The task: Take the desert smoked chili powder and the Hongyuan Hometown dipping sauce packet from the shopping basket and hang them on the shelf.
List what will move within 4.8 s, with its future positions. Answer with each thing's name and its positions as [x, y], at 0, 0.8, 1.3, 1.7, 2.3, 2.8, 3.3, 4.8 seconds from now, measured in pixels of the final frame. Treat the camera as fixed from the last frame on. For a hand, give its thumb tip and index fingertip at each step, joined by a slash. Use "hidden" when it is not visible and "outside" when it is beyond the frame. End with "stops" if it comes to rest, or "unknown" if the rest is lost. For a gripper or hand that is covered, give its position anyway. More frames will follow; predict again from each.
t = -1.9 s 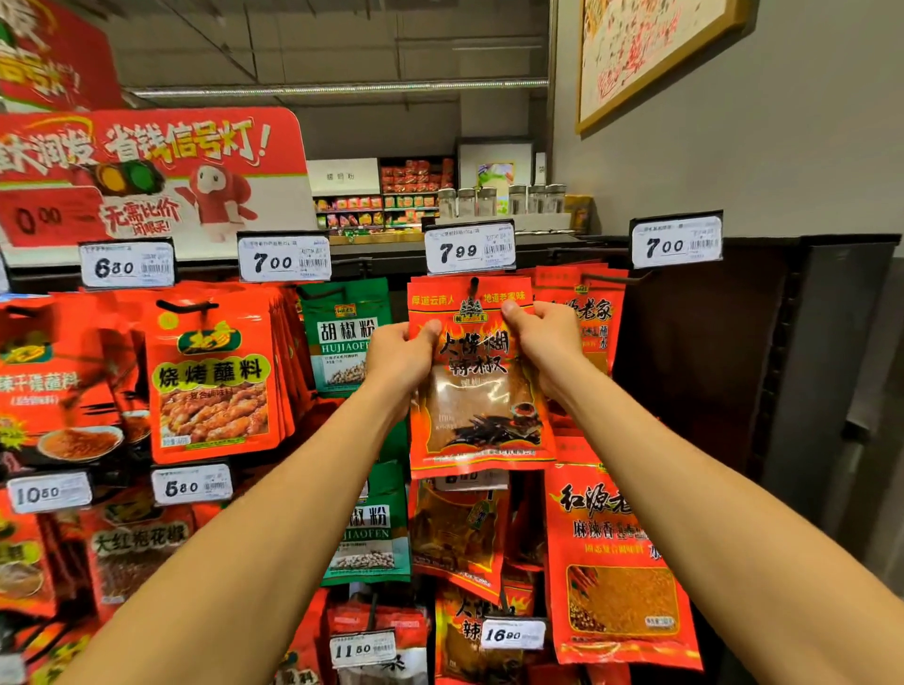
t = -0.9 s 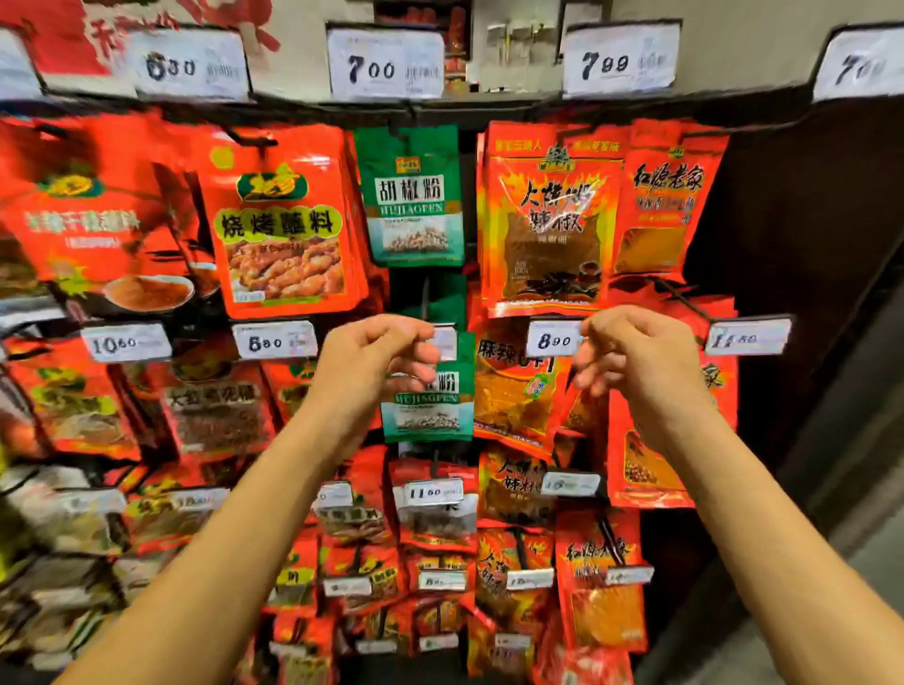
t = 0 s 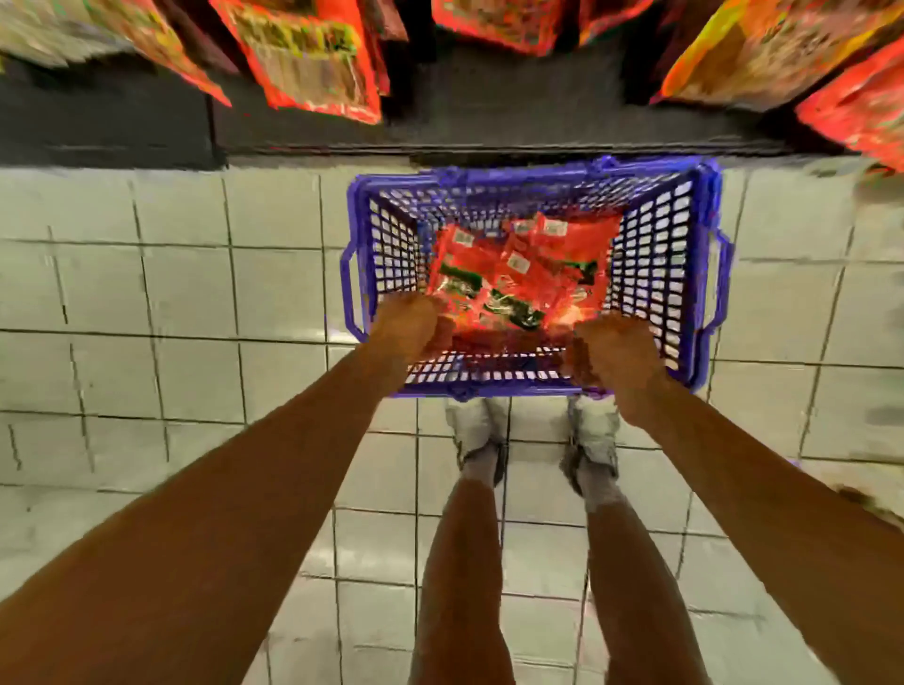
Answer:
red Hongyuan dipping sauce packet: [520, 292] [520, 292] [532, 310] [548, 313] [536, 306] [531, 309] [603, 273] hidden
red Hongyuan dipping sauce packet: [460, 271] [466, 279] [498, 281] [498, 287] [489, 291] [484, 281] [497, 296] hidden
left hand: [438, 305]/[443, 308] [455, 295]/[447, 291] [495, 300]/[495, 268] [478, 321]/[501, 291] [472, 313]/[482, 285] [462, 299]/[475, 281] [479, 262]/[492, 272] unknown
right hand: [579, 335]/[574, 341] [540, 293]/[558, 266] [538, 323]/[530, 294] [602, 336]/[571, 288] [582, 331]/[542, 294] [571, 333]/[546, 312] [652, 283]/[626, 270] unknown

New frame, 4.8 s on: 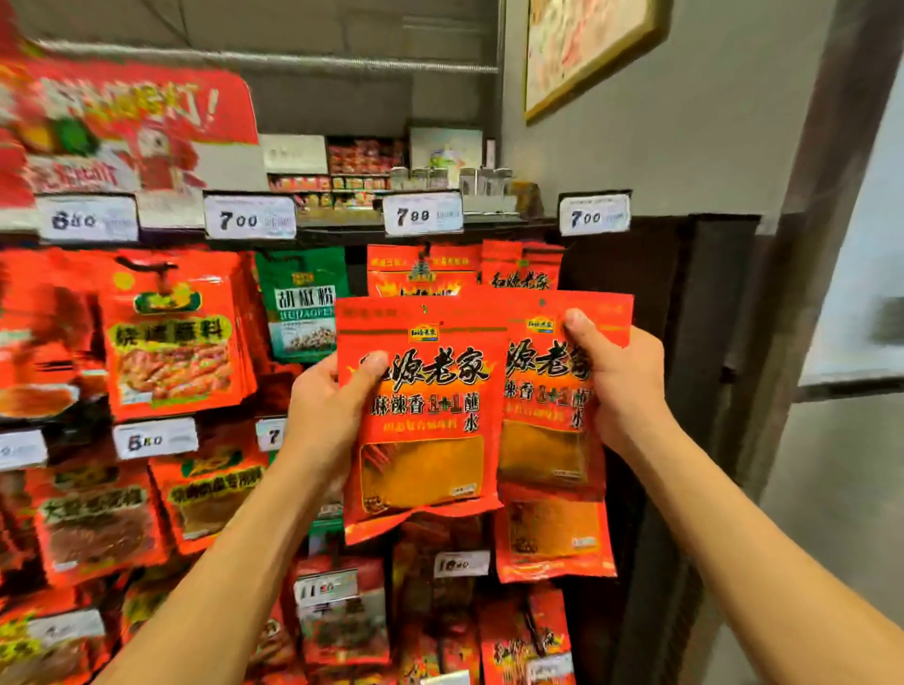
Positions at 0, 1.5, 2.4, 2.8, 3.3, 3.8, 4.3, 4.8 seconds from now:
red Hongyuan dipping sauce packet: [558, 395] [573, 329] hidden hidden hidden hidden hidden hidden
red Hongyuan dipping sauce packet: [420, 417] [504, 351] [567, 330] [565, 329] [553, 323] [537, 313] [534, 289] [534, 289]
left hand: [386, 361]/[395, 357] [472, 288]/[475, 290] [542, 264]/[547, 271] [536, 256]/[540, 269] [518, 310]/[518, 332] [504, 306]/[495, 313] [306, 519]/[320, 532] outside
right hand: [561, 318]/[561, 325] [556, 254]/[560, 266] [610, 259]/[592, 268] [590, 258]/[595, 268] [572, 304]/[571, 312] [572, 294]/[578, 304] [480, 493]/[473, 506] outside

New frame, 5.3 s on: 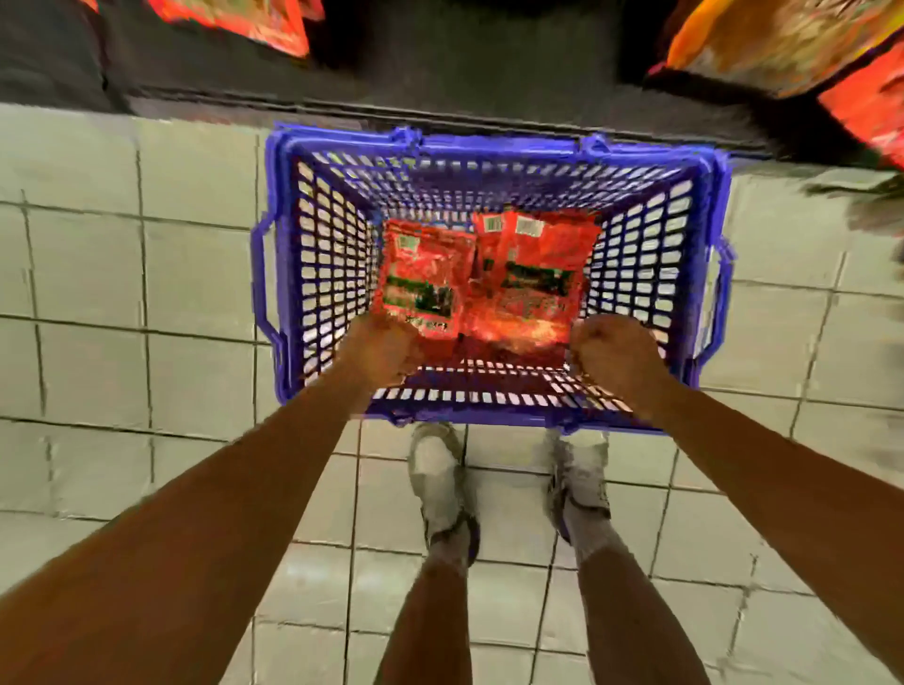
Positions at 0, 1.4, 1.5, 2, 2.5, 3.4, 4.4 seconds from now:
red Hongyuan dipping sauce packet: [542, 275] [520, 279] [518, 282] [504, 339] hidden hidden hidden
red Hongyuan dipping sauce packet: [421, 287] [447, 323] [448, 326] [416, 357] hidden hidden hidden
left hand: [411, 331]/[419, 330] [430, 318]/[433, 306] [428, 316]/[432, 305] [444, 342]/[455, 333] unknown
right hand: [573, 335]/[569, 342] [526, 243]/[545, 233] [525, 249]/[539, 235] [536, 408]/[516, 362] unknown

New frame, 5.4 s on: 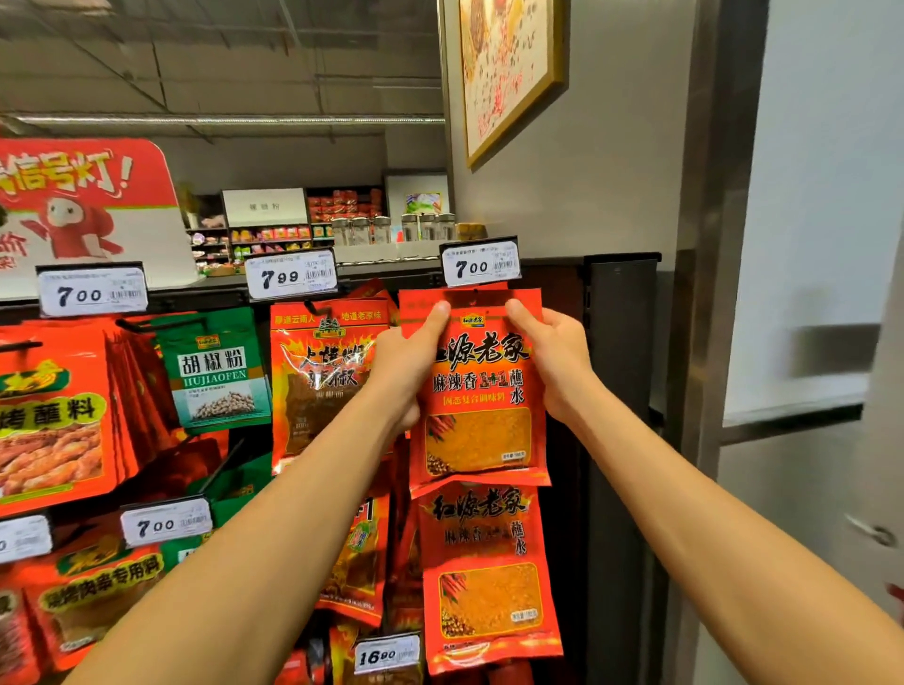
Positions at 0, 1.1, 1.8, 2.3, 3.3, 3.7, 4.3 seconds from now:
red Hongyuan dipping sauce packet: [476, 391] [474, 378] [454, 356] [414, 348] stops
left hand: [451, 307]/[456, 327] [433, 343]/[429, 358] [421, 337]/[416, 345] [250, 564]/[266, 577] outside outside outside
right hand: [505, 306]/[500, 321] [497, 333]/[494, 345] [489, 325]/[490, 339] [420, 536]/[408, 554] outside outside outside

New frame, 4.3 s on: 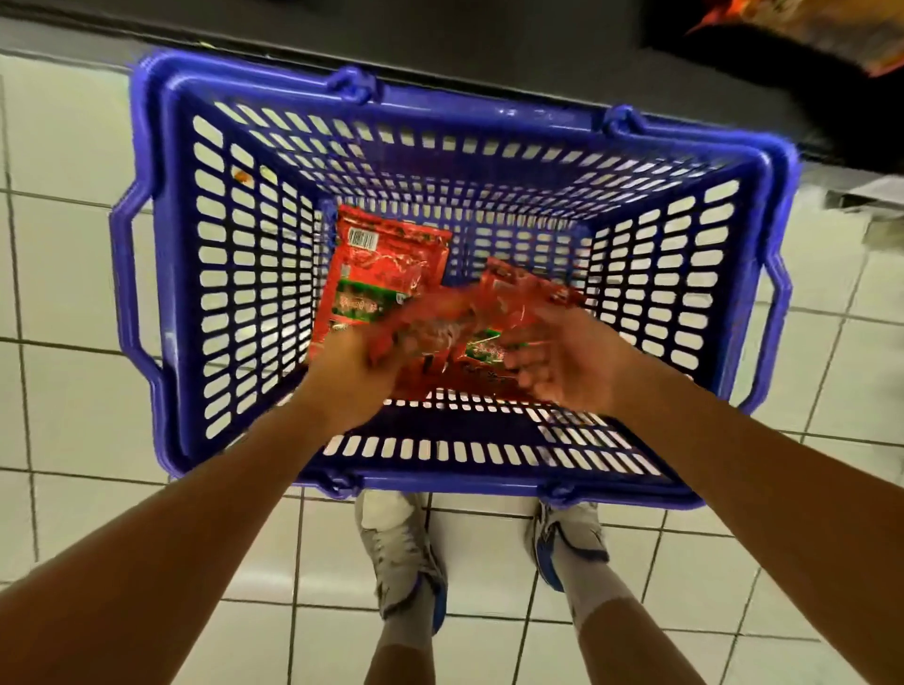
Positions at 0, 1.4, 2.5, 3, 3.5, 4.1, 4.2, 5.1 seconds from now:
red Hongyuan dipping sauce packet: [501, 332] [658, 290] hidden hidden hidden hidden hidden hidden
red Hongyuan dipping sauce packet: [424, 329] [299, 242] hidden hidden hidden hidden hidden hidden
left hand: [419, 339]/[434, 327] [330, 305]/[332, 257] unknown
right hand: [513, 314]/[498, 343] [742, 264]/[698, 274] unknown

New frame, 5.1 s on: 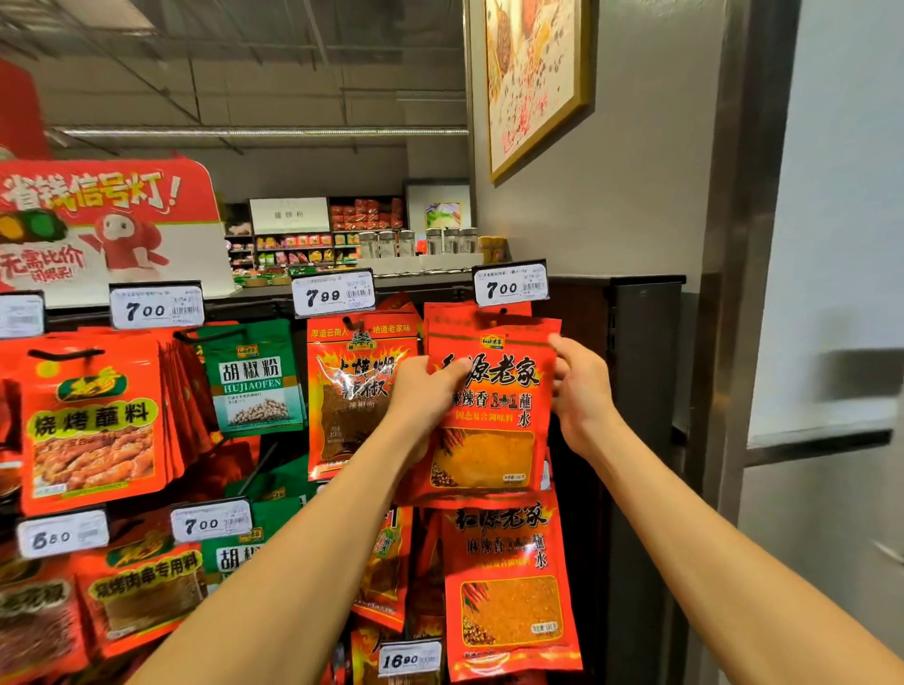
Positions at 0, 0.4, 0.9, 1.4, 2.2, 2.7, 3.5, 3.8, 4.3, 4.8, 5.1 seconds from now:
red Hongyuan dipping sauce packet: [487, 412] [504, 396] [491, 382] [476, 378] hidden hidden hidden hidden hidden hidden hidden
left hand: [471, 359]/[468, 374] [476, 320]/[479, 345] [458, 320]/[446, 340] [385, 388]/[396, 392] outside outside outside outside outside outside outside
right hand: [542, 335]/[528, 346] [529, 312]/[527, 332] [504, 313]/[507, 328] [525, 393]/[512, 400] outside outside outside outside outside outside outside

